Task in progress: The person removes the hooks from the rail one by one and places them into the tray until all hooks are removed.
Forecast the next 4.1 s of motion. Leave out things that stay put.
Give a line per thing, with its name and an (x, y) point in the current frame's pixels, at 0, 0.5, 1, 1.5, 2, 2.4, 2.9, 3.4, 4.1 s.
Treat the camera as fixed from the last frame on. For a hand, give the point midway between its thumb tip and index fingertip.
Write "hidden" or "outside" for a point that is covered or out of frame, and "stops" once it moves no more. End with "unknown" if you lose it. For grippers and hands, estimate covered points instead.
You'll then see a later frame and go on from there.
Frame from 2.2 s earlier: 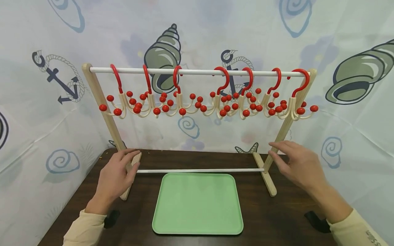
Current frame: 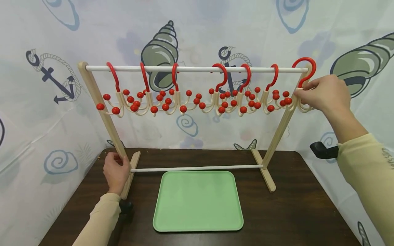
red and cream multi-prong hook: (297, 94) (304, 87) (315, 105) (262, 169) (231, 181) (225, 183) stops
right hand: (294, 91) (301, 84) (311, 100) (258, 165) (225, 178) (219, 179) (218, 179) (225, 177) (272, 122)

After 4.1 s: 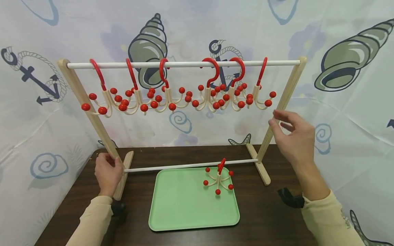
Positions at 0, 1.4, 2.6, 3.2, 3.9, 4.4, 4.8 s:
red and cream multi-prong hook: (256, 91) (260, 91) (281, 116) (251, 187) (230, 204) (225, 201) (225, 201)
right hand: (265, 117) (254, 86) (274, 113) (245, 184) (224, 199) (219, 196) (219, 196)

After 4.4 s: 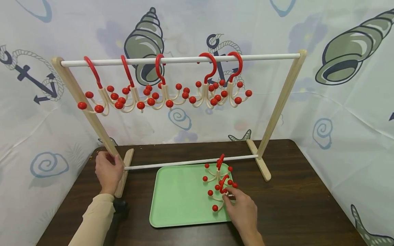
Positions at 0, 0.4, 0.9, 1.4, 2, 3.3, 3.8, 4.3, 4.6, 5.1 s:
red and cream multi-prong hook: (230, 87) (230, 87) (230, 87) (230, 87) (230, 87) (236, 81) (256, 81) (244, 132) (216, 153) (194, 167)
right hand: (219, 193) (219, 192) (221, 194) (241, 169) (234, 89) (231, 82) (249, 81) (237, 129) (211, 152) (188, 166)

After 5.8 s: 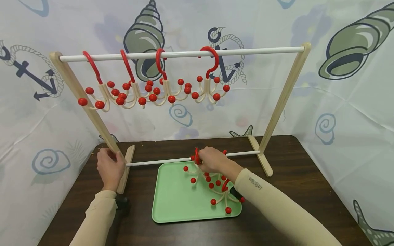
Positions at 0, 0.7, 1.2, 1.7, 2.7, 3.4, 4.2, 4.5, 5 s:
red and cream multi-prong hook: (207, 83) (207, 83) (207, 83) (207, 83) (207, 84) (208, 83) (225, 94) (218, 134) (198, 196)
right hand: (194, 165) (199, 166) (205, 157) (211, 111) (201, 83) (201, 82) (217, 94) (210, 133) (190, 192)

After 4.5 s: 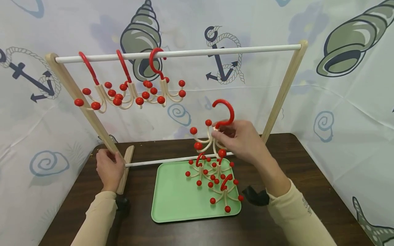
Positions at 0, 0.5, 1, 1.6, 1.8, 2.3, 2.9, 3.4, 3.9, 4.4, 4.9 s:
red and cream multi-prong hook: (215, 133) (196, 195) (203, 196) (206, 196) stops
red and cream multi-prong hook: (164, 85) (164, 85) (164, 85) (164, 85) (164, 85) (164, 85) (164, 85) (164, 85) (164, 85) (164, 85) (169, 78)
right hand: (207, 132) (188, 192) (196, 193) (200, 197) (200, 193) (200, 191) (200, 178) (185, 111) (159, 81) (157, 82) (162, 75)

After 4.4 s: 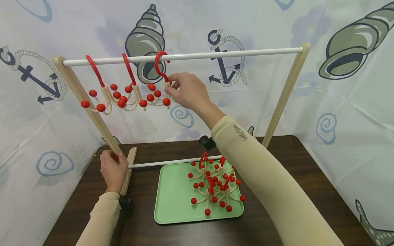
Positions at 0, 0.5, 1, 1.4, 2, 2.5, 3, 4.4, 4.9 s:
red and cream multi-prong hook: (168, 87) (173, 80) (189, 95) (179, 147) (177, 167) (180, 174) stops
right hand: (162, 85) (166, 78) (181, 95) (173, 144) (175, 165) (176, 170) (178, 169) (142, 90) (127, 92)

